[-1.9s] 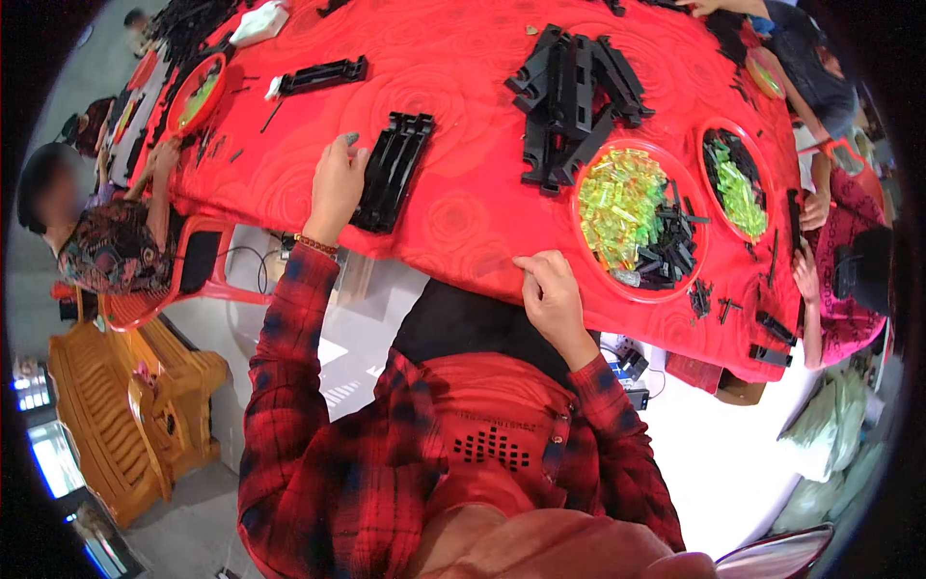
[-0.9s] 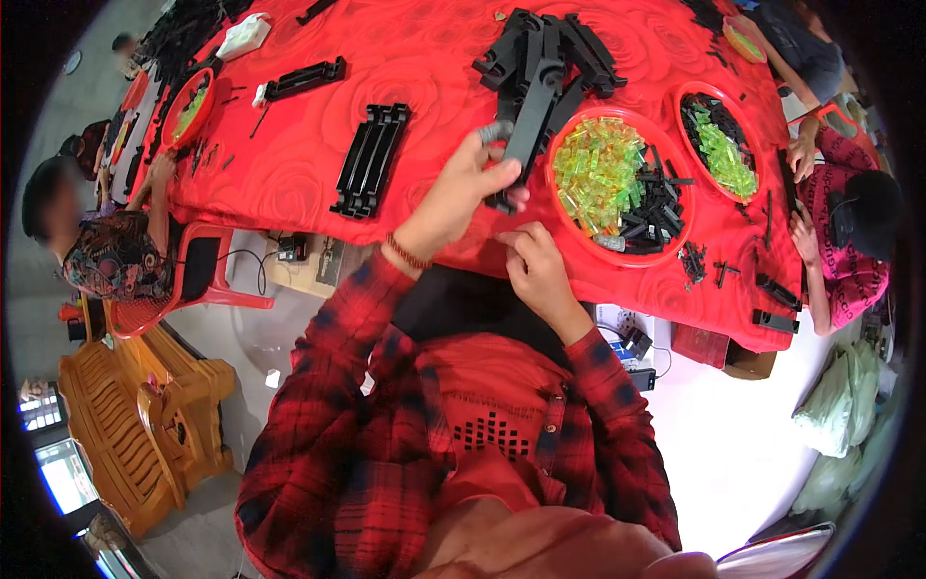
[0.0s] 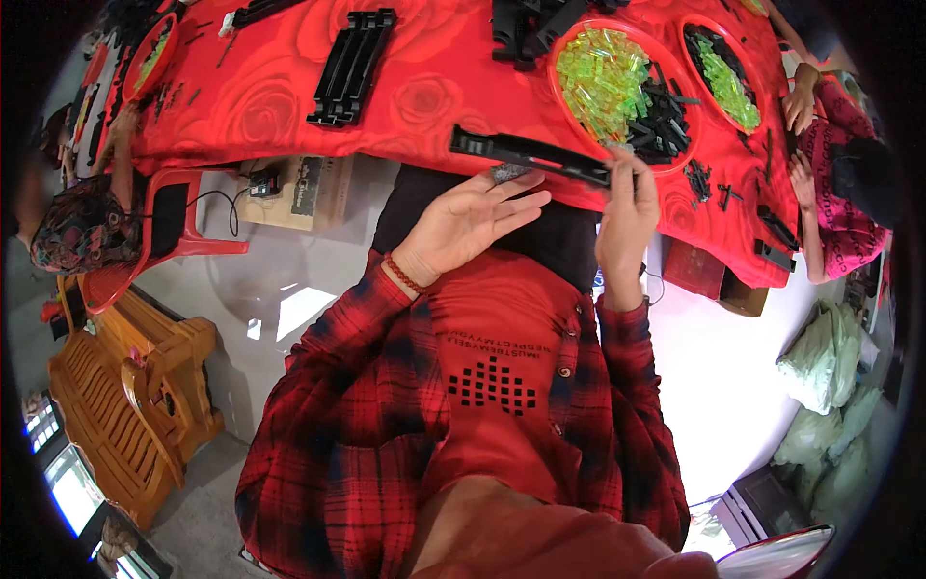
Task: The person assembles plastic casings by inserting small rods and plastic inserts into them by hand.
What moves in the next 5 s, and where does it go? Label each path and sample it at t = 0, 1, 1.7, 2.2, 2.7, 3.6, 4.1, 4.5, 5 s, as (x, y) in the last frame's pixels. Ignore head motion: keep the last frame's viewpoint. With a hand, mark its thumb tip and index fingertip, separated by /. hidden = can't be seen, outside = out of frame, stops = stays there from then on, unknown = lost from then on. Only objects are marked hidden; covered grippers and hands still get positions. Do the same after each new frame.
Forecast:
long black plastic casing: (532, 156) (510, 174) (518, 181) (520, 183) (519, 185) (518, 184) (513, 178) (519, 177) (526, 181)
yellow-green translucent insert: hidden hidden (583, 148) (525, 182) hidden hidden (520, 177) hidden hidden
left hand: (472, 160)/(523, 170) (505, 188)/(515, 175) (516, 208)/(523, 187) (517, 209)/(526, 190) (519, 210)/(526, 190) (520, 210)/(528, 192) (519, 202)/(527, 184) (520, 210)/(528, 181) (523, 221)/(532, 183)
right hand: (625, 164)/(614, 152) (602, 129)/(606, 125) (589, 148)/(590, 130) (534, 173)/(538, 167) (530, 184)/(529, 177) (532, 178)/(529, 173) (540, 177)/(548, 149) (525, 180)/(540, 156) (527, 182)/(539, 166)

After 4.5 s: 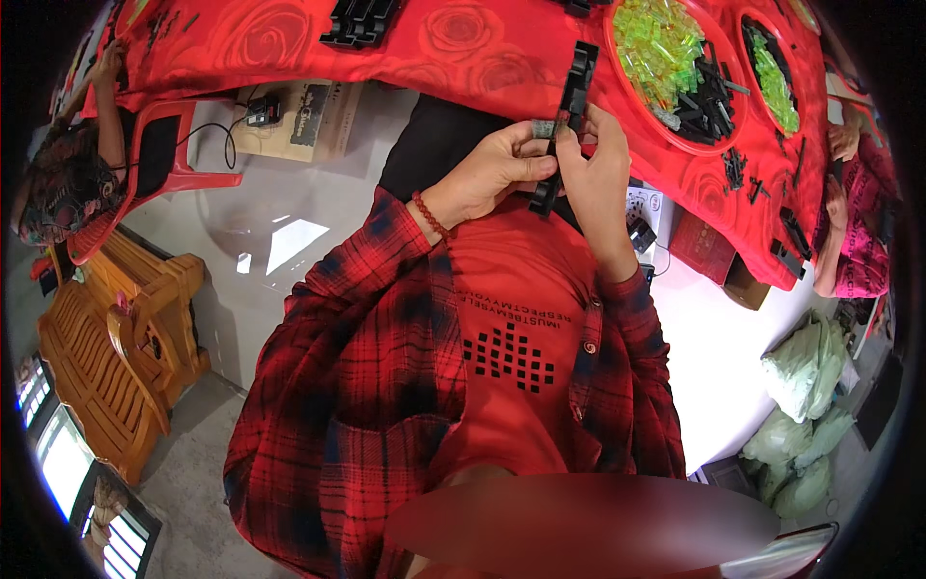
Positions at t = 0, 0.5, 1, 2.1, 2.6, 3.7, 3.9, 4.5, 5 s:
long black plastic casing: (564, 127) (571, 133) (571, 136) (560, 128) (586, 117) (598, 120) (588, 118) (583, 105) (583, 72)
left hand: (555, 163)/(564, 133) (555, 175)/(568, 136) (563, 178)/(577, 137) (552, 183)/(561, 138) (578, 153)/(583, 105) (590, 163)/(600, 120) (578, 169)/(577, 110) (574, 152)/(568, 90) (569, 103)/(577, 71)
right hand: (562, 131)/(581, 109) (564, 134)/(577, 119) (567, 140)/(577, 119) (560, 144)/(567, 110) (607, 131)/(600, 93) (619, 121)/(598, 100) (607, 119)/(589, 98) (665, 120)/(665, 114) (672, 121)/(674, 118)

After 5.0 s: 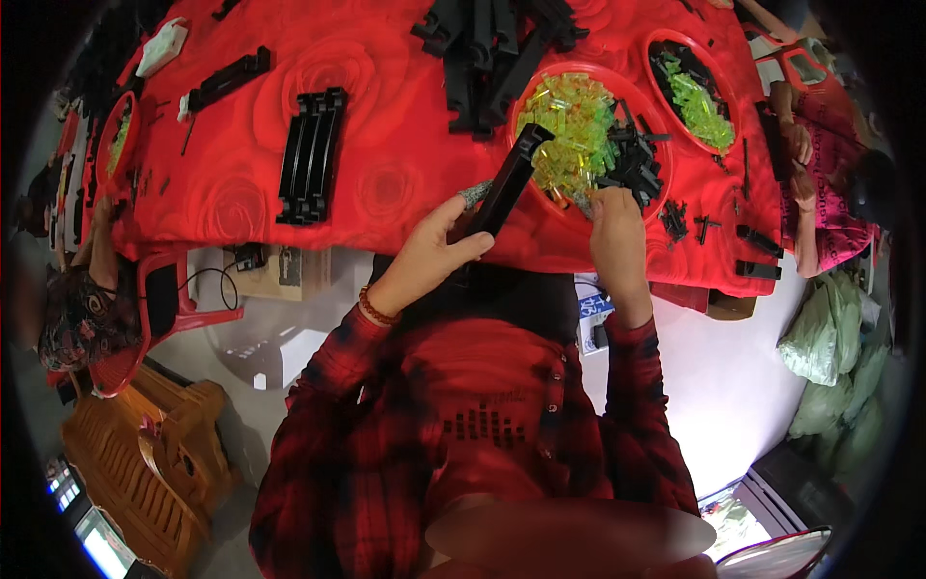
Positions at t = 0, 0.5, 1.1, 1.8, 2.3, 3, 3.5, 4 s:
long black plastic casing: (498, 200) (485, 181) (479, 176) (481, 179) (482, 178) (479, 177) (476, 200) (492, 240)
yellow-green translucent insert: hidden hidden (473, 177) (475, 179) (476, 179) (474, 177) (468, 204) (485, 240)
grey finger sleeve: (584, 206) (590, 199) (586, 86) (559, 51) hidden hidden hidden hidden
left hand: (490, 238)/(494, 197) (467, 198)/(484, 174) (454, 192)/(478, 176) (455, 191)/(480, 178) (457, 190)/(482, 178) (454, 193)/(480, 177) (465, 232)/(470, 191) (483, 270)/(487, 229)
right hand: (598, 204)/(600, 200) (605, 194)/(605, 193) (594, 94)/(590, 89) (577, 49)/(573, 44) (571, 64)/(552, 61) (614, 64)/(594, 49) (647, 155)/(648, 148) (625, 181)/(633, 173)

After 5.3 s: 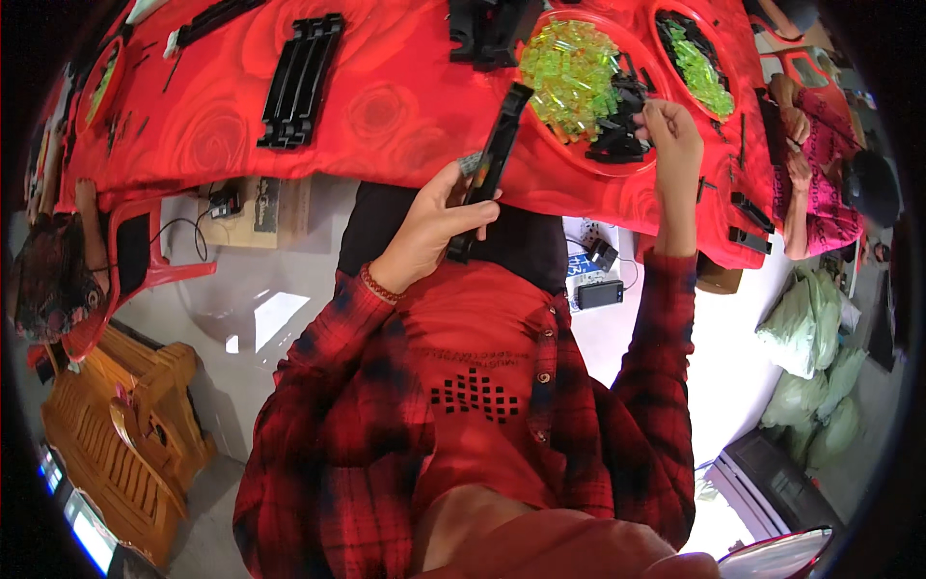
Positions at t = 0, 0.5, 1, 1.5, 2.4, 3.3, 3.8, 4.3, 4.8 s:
long black plastic casing: (489, 171) (495, 170) (492, 169) (493, 172) (494, 177) (494, 179) (492, 181) (504, 185) (500, 188)
yellow-green translucent insert: (482, 171) (488, 171) (484, 172) (486, 175) (489, 180) (489, 182) (487, 183) (499, 186) (497, 187)
thin black plastic strip: (641, 122) (554, 162) (536, 181) (536, 182) (522, 191) (534, 186) (541, 182) (555, 173) (518, 158)
left hand: (489, 201)/(493, 163) (497, 207)/(498, 167) (494, 207)/(497, 166) (495, 209)/(498, 168) (496, 212)/(499, 169) (498, 212)/(500, 170) (497, 215)/(500, 175) (500, 216)/(509, 182) (497, 214)/(502, 195)
right hand: (652, 105)/(647, 101) (573, 167)/(577, 154) (554, 194)/(557, 187) (552, 185)/(567, 155) (530, 200)/(550, 165) (550, 187)/(552, 156) (557, 184)/(539, 174) (578, 170)/(578, 155) (544, 150)/(544, 140)

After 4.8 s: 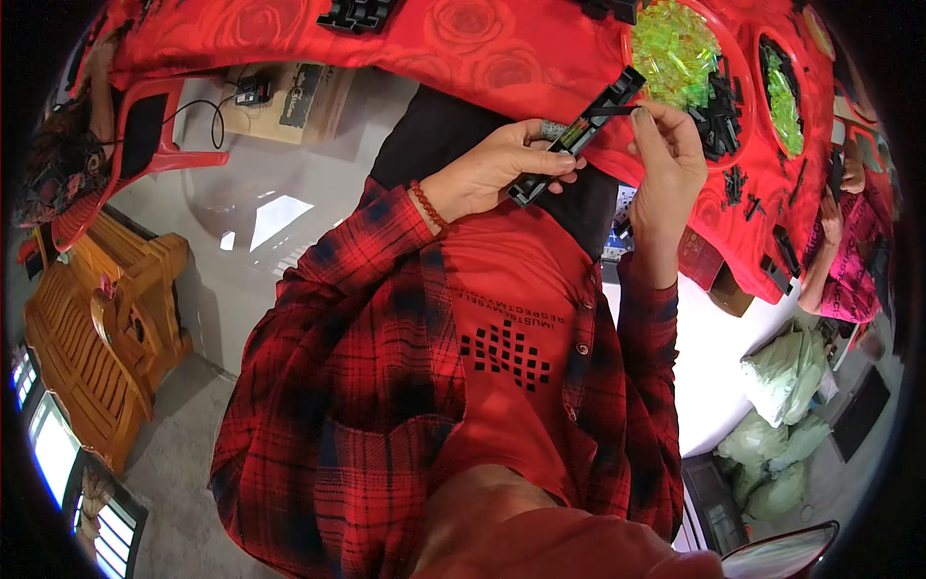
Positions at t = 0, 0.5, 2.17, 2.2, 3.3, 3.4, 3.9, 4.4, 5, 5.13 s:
long black plastic casing: (577, 135) (575, 131) (571, 134) (572, 134) (581, 143) (581, 143) (583, 146) (585, 152) (581, 138) (590, 131)
thin black plastic strip: (612, 111) (586, 121) hidden hidden hidden hidden hidden hidden hidden hidden
left hand: (569, 159)/(575, 143) (563, 159)/(571, 141) (559, 159)/(561, 150) (559, 159)/(561, 150) (566, 153)/(555, 151) (565, 156)/(551, 152) (569, 155)/(565, 164) (571, 155)/(565, 163) (569, 140)/(556, 120) (574, 123)/(574, 84)
right hand: (642, 113)/(643, 104) (596, 120)/(596, 119) (586, 125)/(589, 126) (586, 125)/(589, 126) (606, 130)/(608, 116) (605, 131)/(605, 121) (597, 141)/(606, 131) (597, 153)/(617, 143) (630, 155)/(630, 136) (637, 153)/(637, 135)

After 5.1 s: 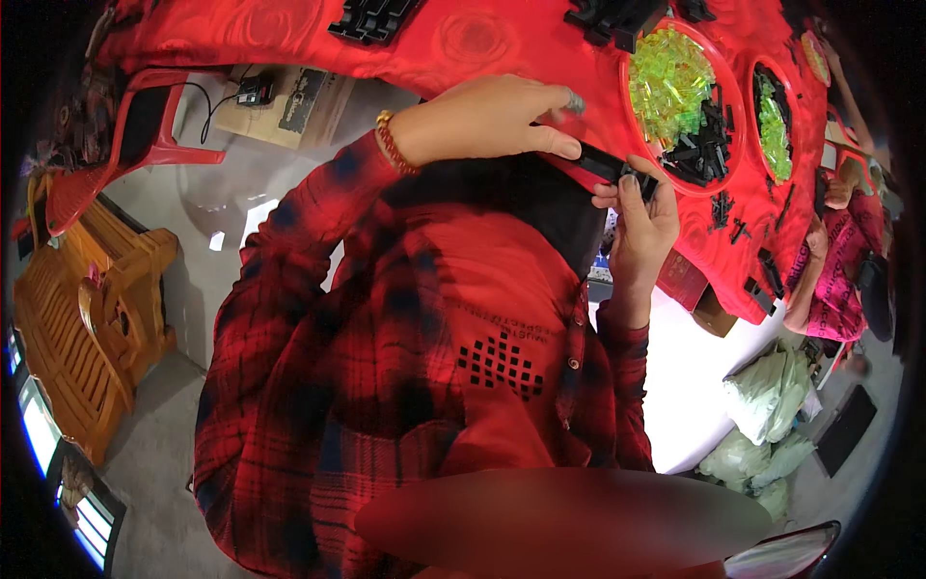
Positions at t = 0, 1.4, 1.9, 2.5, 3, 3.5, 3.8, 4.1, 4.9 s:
long black plastic casing: (583, 155) (618, 131) (610, 159) (604, 155) (602, 157) (580, 91) (583, 82) (591, 111) (604, 177)
left hand: (569, 147)/(571, 108) (595, 143)/(584, 132) (608, 164)/(586, 166) (573, 168)/(590, 159) (566, 112)/(590, 115) (578, 108)/(587, 79) (578, 102)/(592, 96) (572, 130)/(581, 135) (588, 177)/(590, 182)
right hand: (627, 178)/(629, 160) (708, 129)/(707, 89) (685, 153)/(703, 129) (678, 145)/(684, 127) (705, 169)/(699, 138) (649, 181)/(659, 158) (561, 188)/(588, 168) (565, 193)/(570, 186) (665, 174)/(657, 134)

